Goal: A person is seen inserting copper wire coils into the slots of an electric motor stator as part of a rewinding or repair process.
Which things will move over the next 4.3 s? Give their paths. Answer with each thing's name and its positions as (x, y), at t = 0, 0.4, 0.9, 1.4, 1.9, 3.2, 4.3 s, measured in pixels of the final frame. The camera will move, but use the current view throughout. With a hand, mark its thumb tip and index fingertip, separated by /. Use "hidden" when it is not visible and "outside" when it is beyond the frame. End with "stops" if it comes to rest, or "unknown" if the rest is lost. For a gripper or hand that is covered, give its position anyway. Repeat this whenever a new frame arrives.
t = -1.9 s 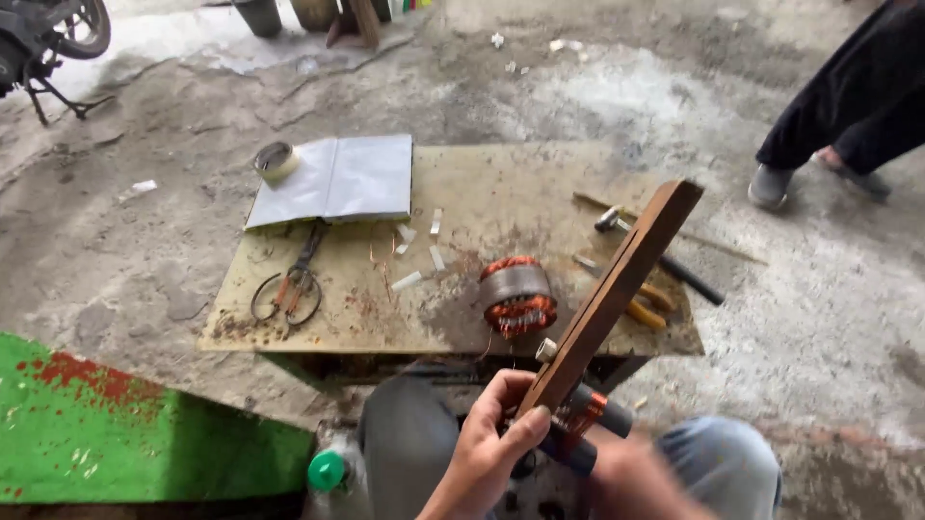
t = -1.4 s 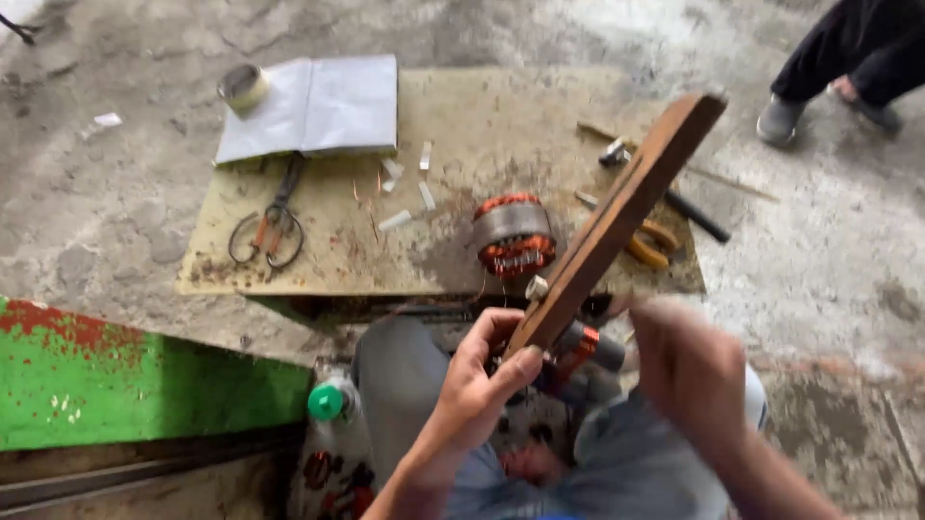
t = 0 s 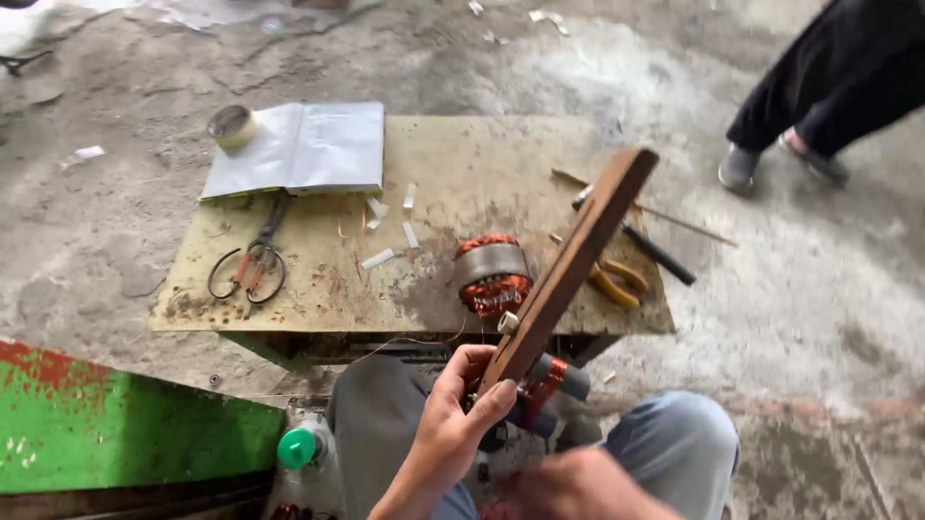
right hand: (505, 507)/(510, 455) (556, 427)/(541, 406) (515, 458)/(502, 436) (593, 368)/(572, 349) (540, 442)/(533, 432) (574, 408)/(547, 383) (534, 469)/(519, 468)

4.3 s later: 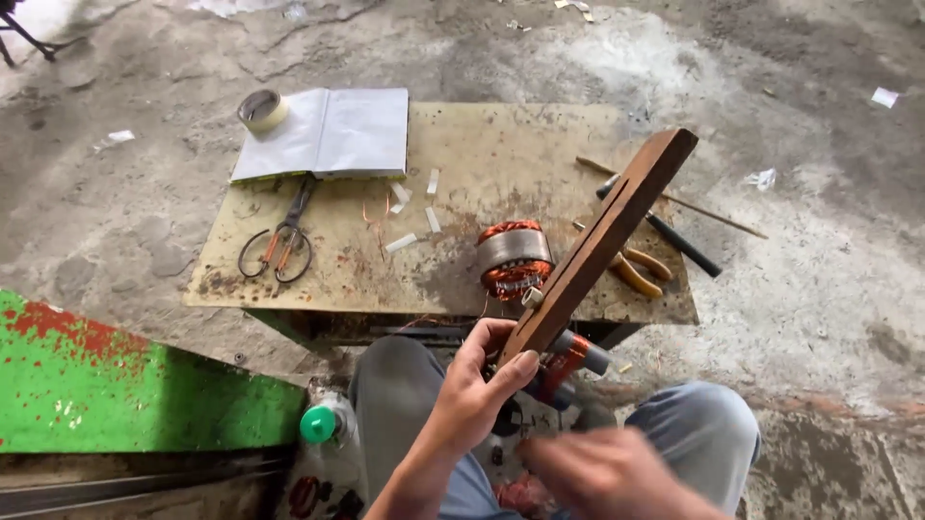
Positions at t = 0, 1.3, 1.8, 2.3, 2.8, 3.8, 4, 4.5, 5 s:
wooden coil winding jig with grey pegs: (593, 251) (616, 250) (599, 240) (610, 233) (608, 242) (606, 219) (599, 243) (589, 231) (593, 219)
right hand: (557, 443)/(542, 442) (609, 385)/(600, 362) (556, 438)/(545, 436) (590, 375)/(569, 372) (598, 378)/(577, 360) (557, 388)/(559, 382) (601, 357)/(581, 350) (555, 431)/(541, 423) (567, 386)/(563, 375)

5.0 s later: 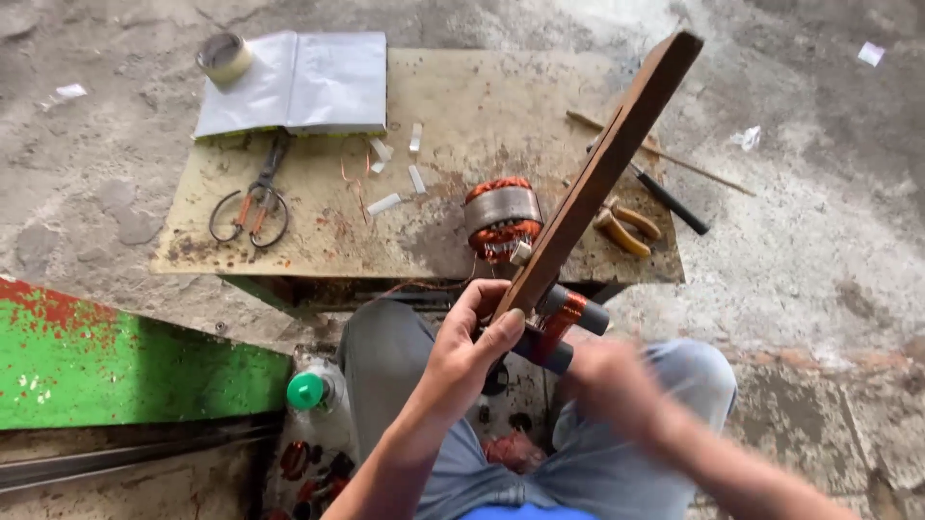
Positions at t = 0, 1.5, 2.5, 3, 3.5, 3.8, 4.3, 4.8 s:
wooden coil winding jig with grey pegs: (593, 182) (595, 188) (587, 194) (589, 188) (602, 197) (594, 196) (591, 201) (602, 192)
right hand: (560, 353)/(556, 343) (557, 353)/(557, 335) (550, 381)/(535, 375) (552, 369)/(530, 360) (592, 318)/(578, 311) (589, 322)/(575, 312) (565, 365)/(548, 360) (557, 388)/(533, 382)

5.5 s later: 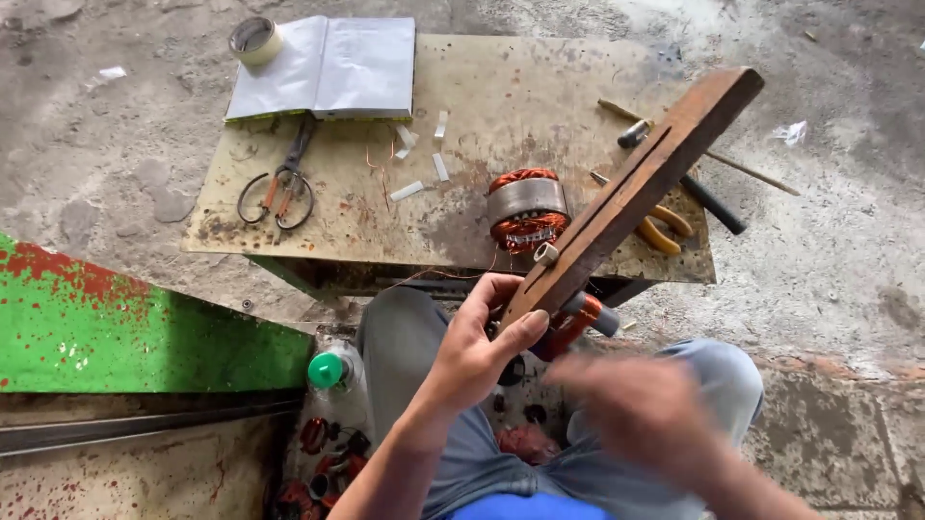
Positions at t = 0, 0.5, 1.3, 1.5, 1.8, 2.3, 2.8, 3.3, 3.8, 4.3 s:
wooden coil winding jig with grey pegs: (622, 205) (634, 189) (633, 202) (627, 201) (630, 205) (633, 214) (622, 225) (621, 215) (620, 197) (609, 183)
right hand: (583, 372)/(582, 391) (571, 366)/(576, 376) (610, 341)/(587, 323) (537, 433)/(548, 402) (564, 383)/(546, 386) (627, 330)/(618, 332) (620, 310)/(605, 293) (621, 311)/(612, 303) (547, 405)/(536, 397) (615, 302)/(594, 291)

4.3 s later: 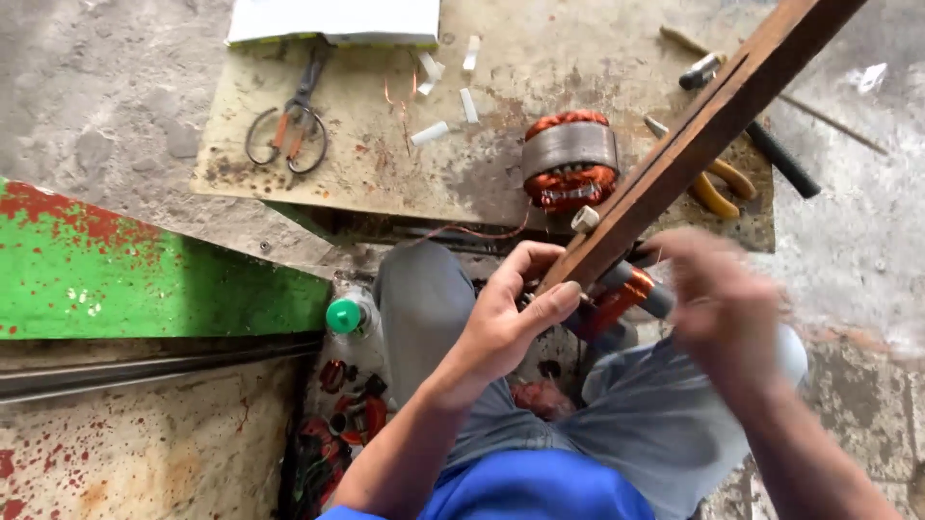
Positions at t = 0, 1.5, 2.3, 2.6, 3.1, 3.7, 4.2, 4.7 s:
wooden coil winding jig with grey pegs: (687, 144) (717, 178) (698, 188) (689, 192) (701, 189) (700, 154) (685, 167) (664, 174)
copper wire coil: (619, 302) (621, 319) (640, 310) (637, 307) (633, 311) (626, 295) (632, 299) (624, 300)
left hand: (574, 289)/(571, 260) (594, 306)/(587, 276) (593, 309)/(585, 270) (585, 314)/(582, 272) (584, 313)/(579, 269) (578, 294)/(573, 255) (572, 295)/(573, 256) (565, 292)/(566, 254)
right hand: (667, 283)/(644, 270) (683, 308)/(665, 281) (602, 346)/(594, 346) (672, 315)/(649, 297) (646, 362)/(633, 335) (627, 343)/(612, 326) (610, 364)/(573, 345) (674, 287)/(654, 259)

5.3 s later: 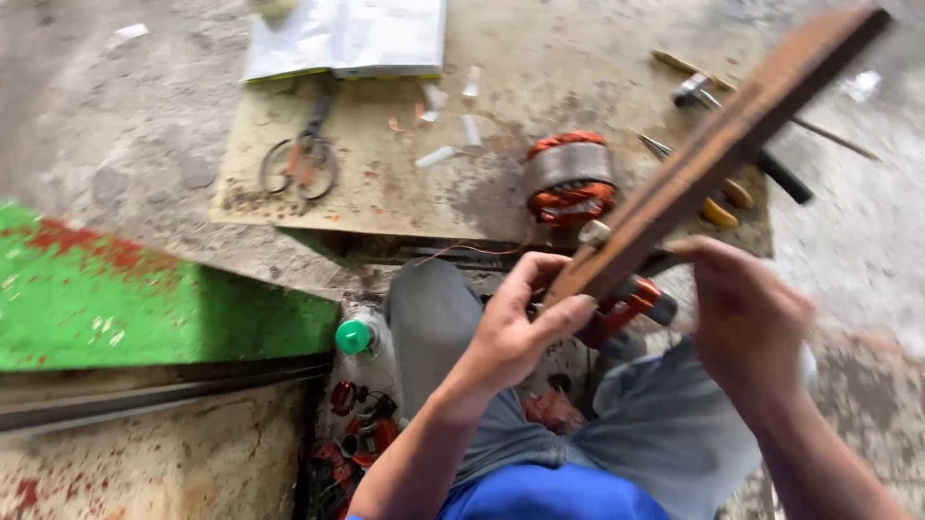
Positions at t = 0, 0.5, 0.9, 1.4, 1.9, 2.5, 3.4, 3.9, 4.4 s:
wooden coil winding jig with grey pegs: (705, 162) (699, 167) (706, 161) (700, 156) (714, 162) (698, 163) (680, 158) (690, 147) (672, 139)
copper wire coil: (624, 312) (631, 306) (631, 310) (619, 308) (626, 320) (622, 312) (619, 302) (636, 303) (639, 297)
left hand: (588, 301)/(580, 268) (602, 305)/(593, 274) (597, 304)/(589, 274) (590, 306)/(584, 276) (589, 315)/(582, 279) (581, 314)/(575, 279) (576, 299)/(568, 269) (581, 297)/(582, 266) (594, 299)/(602, 254)
right hand: (683, 301)/(686, 333) (594, 394)/(584, 388) (659, 336)/(633, 325) (590, 395)/(585, 389) (653, 310)/(646, 303) (670, 304)/(650, 284) (648, 330)/(628, 321) (686, 283)/(670, 278) (615, 336)/(611, 318)

